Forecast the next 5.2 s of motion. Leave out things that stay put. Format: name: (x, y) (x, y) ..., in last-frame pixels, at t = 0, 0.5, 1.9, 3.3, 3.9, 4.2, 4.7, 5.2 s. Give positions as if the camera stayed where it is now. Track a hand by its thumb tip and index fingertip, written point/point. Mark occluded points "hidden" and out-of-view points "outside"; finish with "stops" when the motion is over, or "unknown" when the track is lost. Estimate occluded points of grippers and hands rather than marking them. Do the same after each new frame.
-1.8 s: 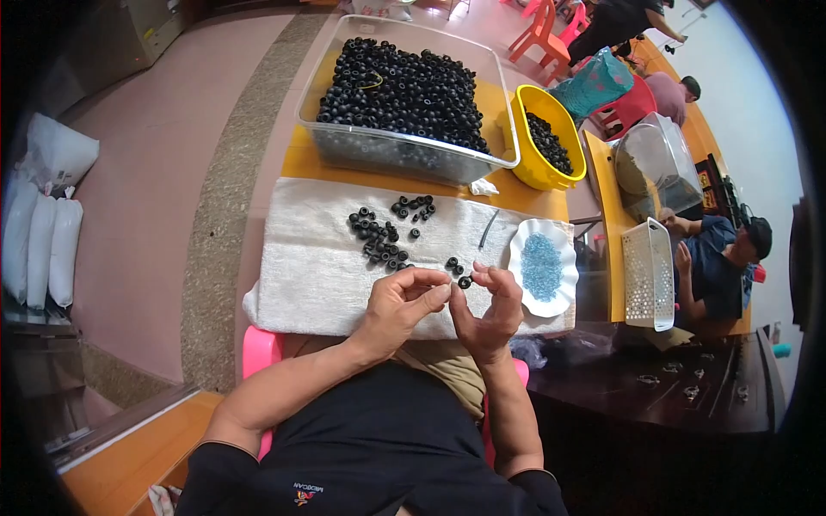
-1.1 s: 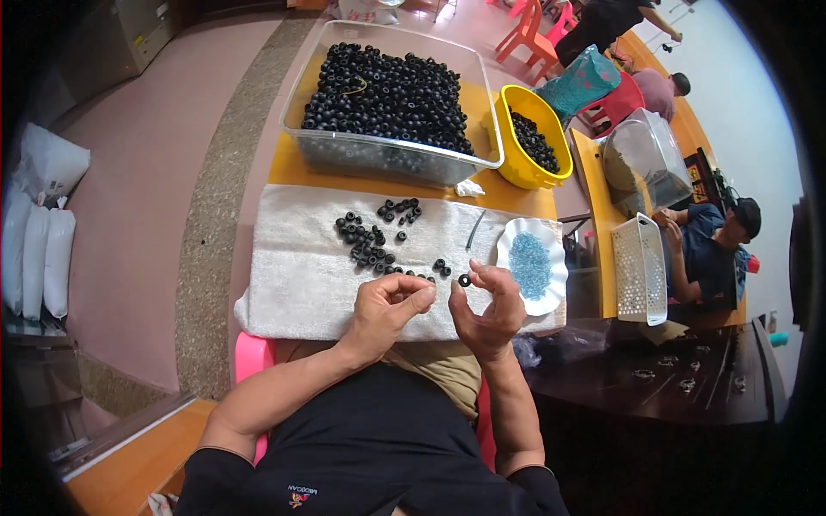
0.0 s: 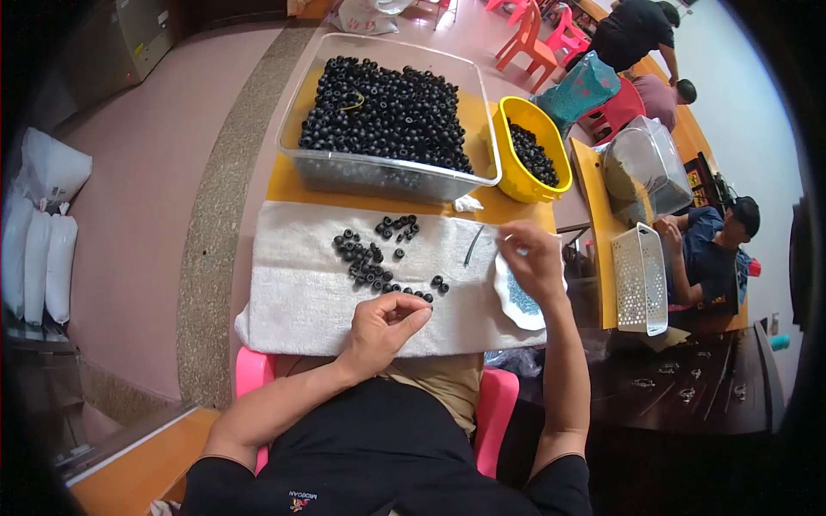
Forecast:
black round bead: hidden hidden hidden hidden (399, 279) (405, 289) (410, 292) (417, 300)
right hand: (502, 242)/(502, 232) (442, 295)/(446, 280) (408, 253)/(409, 245) (392, 277)/(398, 268) (403, 289)/(409, 279) (402, 297)/(410, 286) (409, 301)/(411, 281) (411, 307)/(416, 291)

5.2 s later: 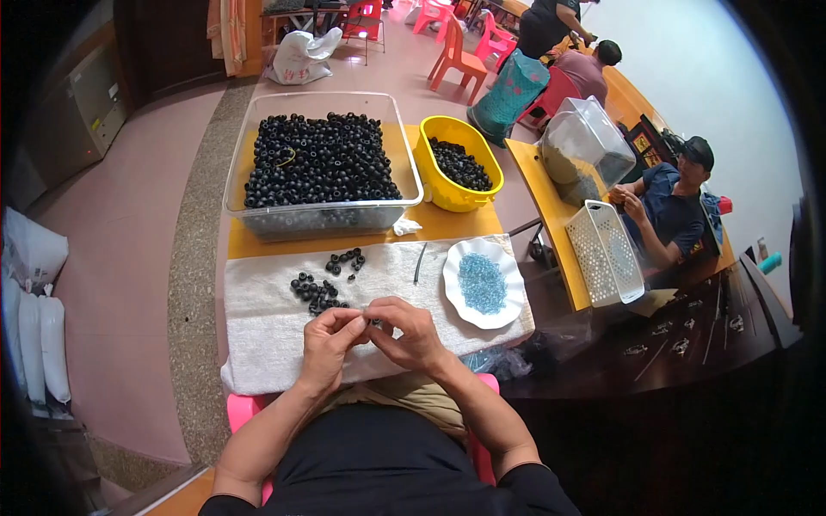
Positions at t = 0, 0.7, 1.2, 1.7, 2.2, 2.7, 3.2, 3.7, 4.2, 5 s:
left hand: (360, 320)/(361, 314) (364, 320)/(365, 316) (371, 329)/(368, 317) (370, 334)/(367, 319) (372, 333)/(371, 323) (372, 331)/(373, 324) (366, 324)/(365, 318) stops
right hand: (370, 330)/(370, 314) (373, 331)/(372, 315) (375, 338)/(373, 320) (373, 343)/(372, 326) (380, 343)/(376, 328) (382, 341)/(381, 329) (384, 331)/(381, 324) (381, 332)/(382, 330) (382, 329)/(385, 327) (376, 335)/(378, 326)

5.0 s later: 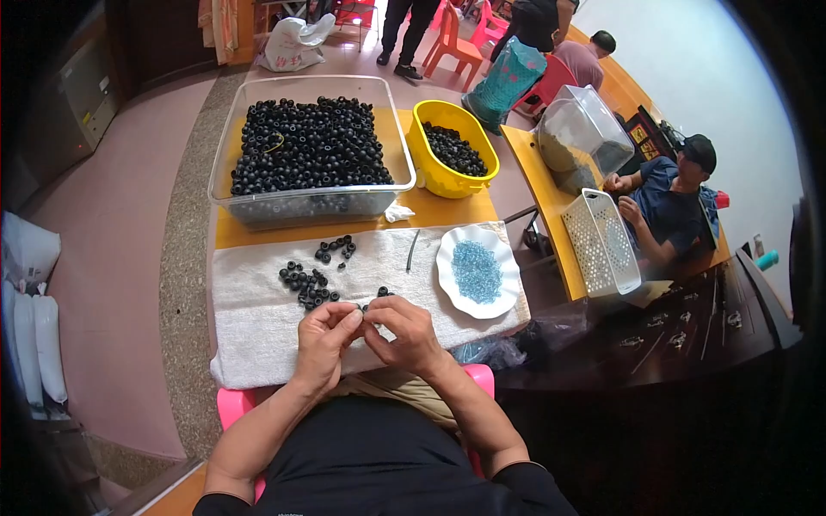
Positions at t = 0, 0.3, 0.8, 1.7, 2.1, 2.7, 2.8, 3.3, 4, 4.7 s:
left hand: (355, 315)/(354, 308) (350, 308)/(350, 299) (350, 308)/(351, 300) (360, 315)/(359, 310) (367, 319)/(366, 314) (368, 321)/(369, 316) stops
right hand: (368, 326)/(370, 317) (390, 309)/(392, 303) (373, 316)/(372, 303) (427, 309)/(428, 297) (466, 286)/(463, 276) (464, 283)/(459, 279) (465, 285)/(460, 280) (461, 285)/(456, 283) (461, 283)/(463, 280) (465, 282)/(462, 277)

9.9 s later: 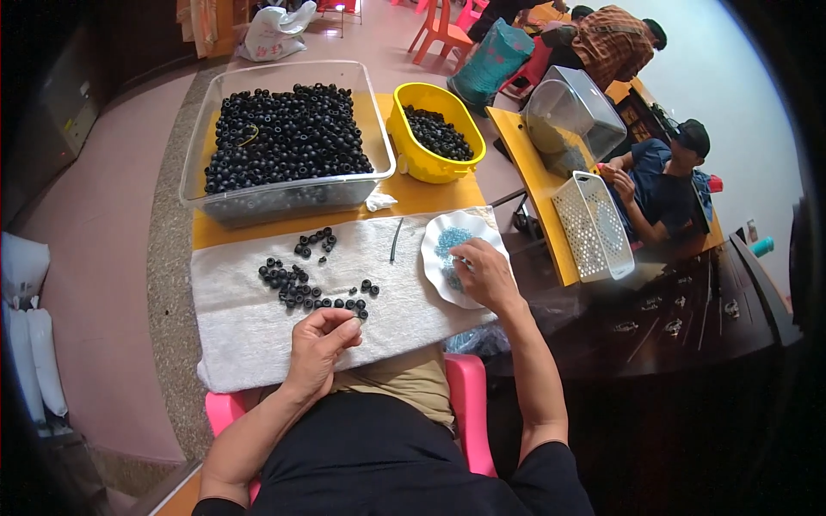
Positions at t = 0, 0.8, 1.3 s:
left hand: (353, 323)/(352, 317) (390, 297)/(394, 298) (451, 283)/(451, 285)
right hand: (459, 262)/(456, 253) (456, 271)/(451, 262) (456, 288)/(454, 280)

